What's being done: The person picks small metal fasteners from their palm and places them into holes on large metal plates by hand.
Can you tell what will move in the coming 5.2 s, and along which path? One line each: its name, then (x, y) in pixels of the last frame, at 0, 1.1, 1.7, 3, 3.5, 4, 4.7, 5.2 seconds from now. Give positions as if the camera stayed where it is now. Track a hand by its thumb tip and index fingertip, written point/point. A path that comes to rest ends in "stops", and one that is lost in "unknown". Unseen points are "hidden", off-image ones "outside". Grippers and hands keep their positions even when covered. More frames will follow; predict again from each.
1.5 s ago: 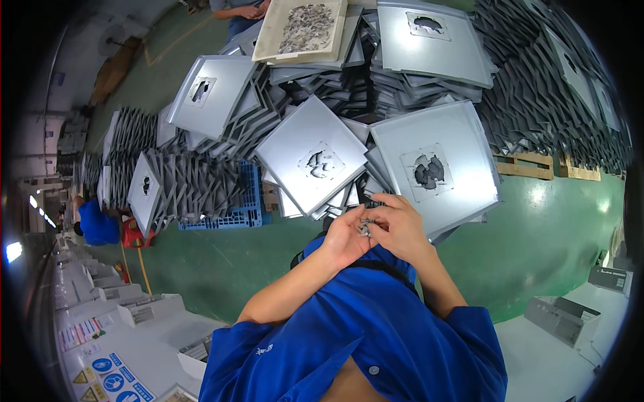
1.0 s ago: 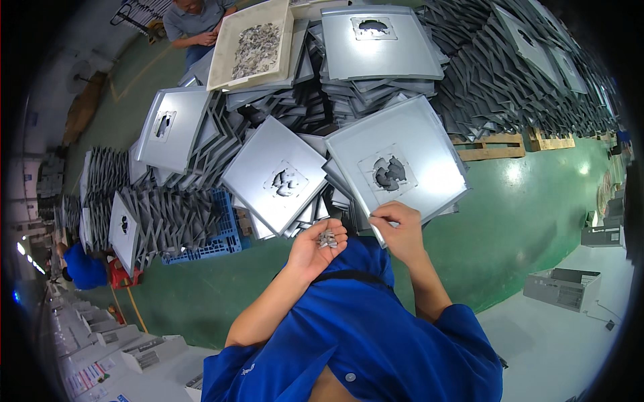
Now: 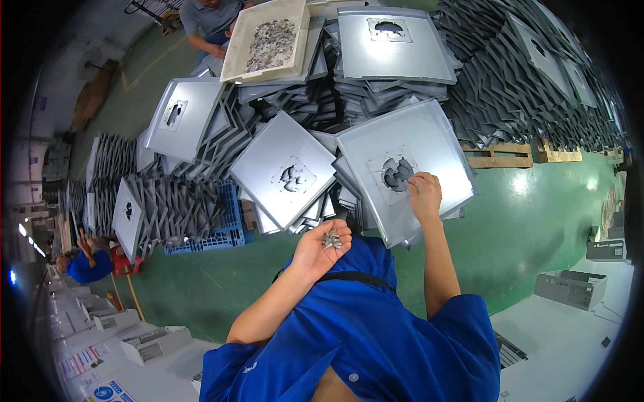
handful of small metal fasteners: (331, 239) (335, 229) (339, 232) (336, 237) (335, 232) (335, 235) (350, 230) (340, 234)
left hand: (329, 221)/(342, 224) (318, 206)/(348, 205) (329, 211)/(355, 209) (329, 217)/(348, 219) (318, 211)/(348, 208) (323, 212)/(351, 210) (346, 211)/(355, 212) (338, 216)/(348, 217)
right hand: (413, 185)/(412, 181) (387, 201)/(389, 194) (353, 222)/(349, 220) (402, 164)/(400, 164) (381, 189)/(381, 184) (345, 231)/(344, 227) (357, 230)/(352, 223) (421, 157)/(423, 159)

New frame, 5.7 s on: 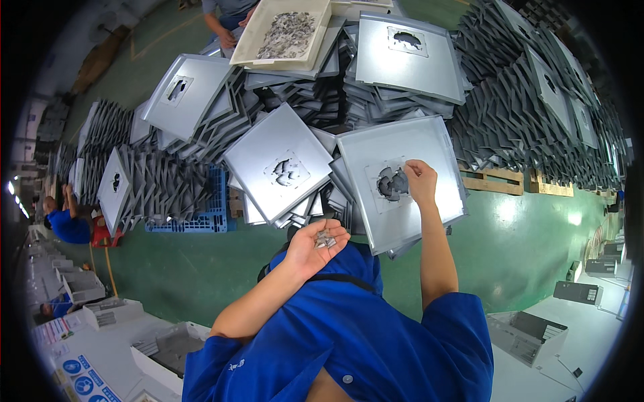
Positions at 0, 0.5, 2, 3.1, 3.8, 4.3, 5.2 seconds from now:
handful of small metal fasteners: (324, 239) (323, 240) (320, 237) (339, 223) (316, 216) (268, 218) hidden
square metal plate with center cutout: (392, 183) (392, 183) (392, 183) (400, 179) (395, 149) (275, 174) (212, 222)
left hand: (322, 219)/(336, 224) (322, 220)/(335, 224) (317, 216)/(330, 216) (339, 203)/(342, 216) (309, 195)/(315, 206) (260, 203)/(265, 210) (241, 221)/(243, 213)
right hand: (407, 167)/(407, 164) (405, 165)/(405, 162) (332, 230)/(333, 225) (408, 236)/(406, 231) (403, 171)/(399, 160) (333, 174)/(325, 159) (262, 200)/(250, 197)

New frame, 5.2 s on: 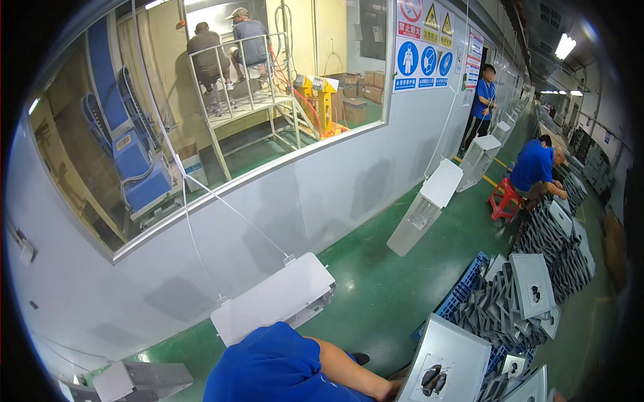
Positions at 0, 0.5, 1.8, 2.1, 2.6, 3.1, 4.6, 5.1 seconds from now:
handful of small metal fasteners: hidden hidden (436, 299) (444, 291) (455, 279) (453, 288) (452, 295) (442, 316)
square metal plate with center cutout: (434, 380) (446, 387) (519, 303) (531, 291) (556, 284) (534, 283) (530, 278) (530, 278)
left hand: (411, 393)/(413, 400) (418, 393)/(419, 401) (444, 292)/(441, 295) (450, 283)/(449, 287) (459, 271)/(459, 276) (456, 279)/(456, 283) (455, 287)/(457, 292) (448, 309)/(453, 312)
right hand: outside outside (484, 365)/(490, 367) (513, 348)/(520, 347) (541, 337)/(545, 334) (522, 324)/(527, 321) (484, 297)/(485, 296) (445, 312)/(449, 311)

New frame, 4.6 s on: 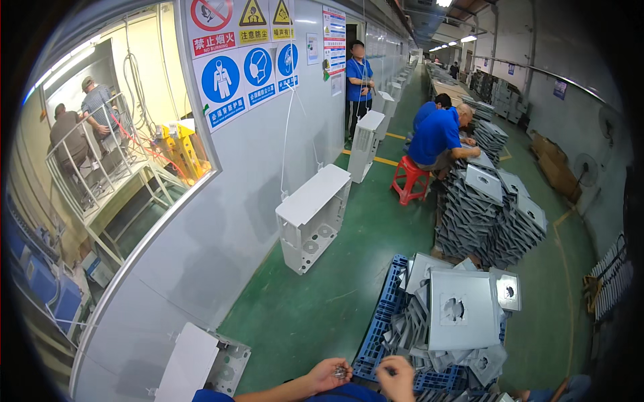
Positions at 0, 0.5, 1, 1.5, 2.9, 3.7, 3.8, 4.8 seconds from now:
handful of small metal fasteners: (340, 372) (337, 395) outside outside outside outside outside outside
left hand: (343, 359)/(345, 367) (343, 385)/(349, 388) outside outside outside outside outside outside
right hand: (382, 369)/(384, 366) (333, 397)/(341, 392) outside outside outside outside outside outside

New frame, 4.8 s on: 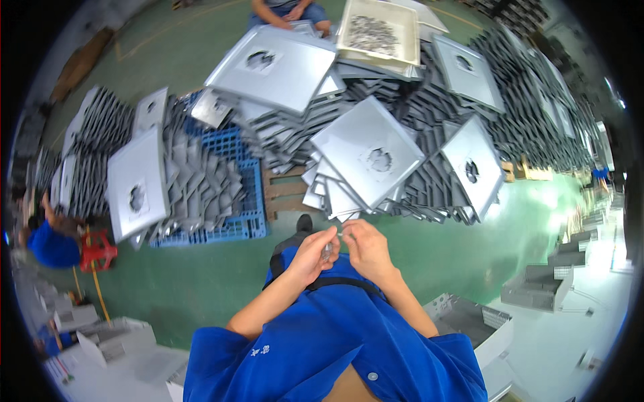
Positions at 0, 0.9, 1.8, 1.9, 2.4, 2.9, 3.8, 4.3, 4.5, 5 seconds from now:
handful of small metal fasteners: (327, 251) (326, 221) (371, 198) (373, 198) (381, 201) (385, 203) (393, 194) (417, 187) (419, 188) (412, 197)
small metal fastener: (340, 234) (338, 208) (464, 184) (460, 178) (456, 177) hidden hidden hidden hidden hidden
left hand: (332, 230)/(335, 242) (334, 203)/(334, 211) (368, 185)/(374, 191) (371, 185)/(377, 191) (378, 186)/(384, 193) (386, 191)/(389, 196) (385, 180)/(399, 183) (395, 163)/(425, 166) (397, 166)/(427, 169) (401, 177)/(421, 182)
right hand: (347, 237)/(348, 234) (340, 208)/(343, 208) (467, 187)/(466, 187) (460, 181)/(460, 180) (456, 180)/(457, 179) (457, 179)/(458, 176) (466, 171)/(469, 169) (428, 191)/(431, 183) (427, 191)/(429, 183) (421, 197)/(418, 190)

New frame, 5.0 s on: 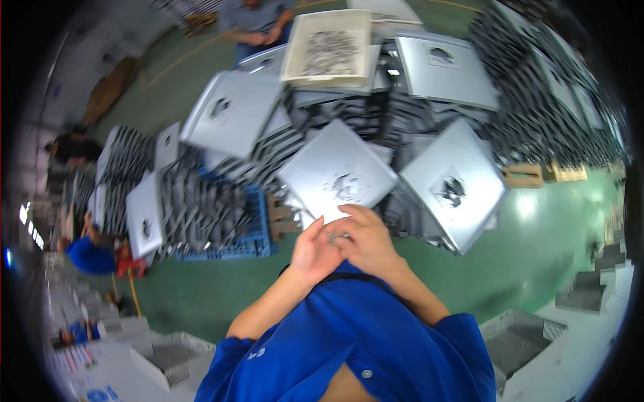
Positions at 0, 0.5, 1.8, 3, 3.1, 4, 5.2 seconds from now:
handful of small metal fasteners: (335, 238) (325, 240) (330, 238) (344, 226) (343, 226) (330, 237) (334, 238)
left hand: (321, 218)/(349, 220) (320, 225)/(331, 227) (325, 223)/(335, 226) (316, 204)/(357, 203) (314, 205)/(355, 203) (321, 221)/(335, 222) (328, 223)/(340, 225)
right hand: (341, 239)/(339, 232) (424, 209)/(426, 201) (451, 188)/(452, 184) (357, 223)/(357, 216) (356, 222)/(356, 214) (429, 204)/(429, 203) (453, 212)/(454, 209)

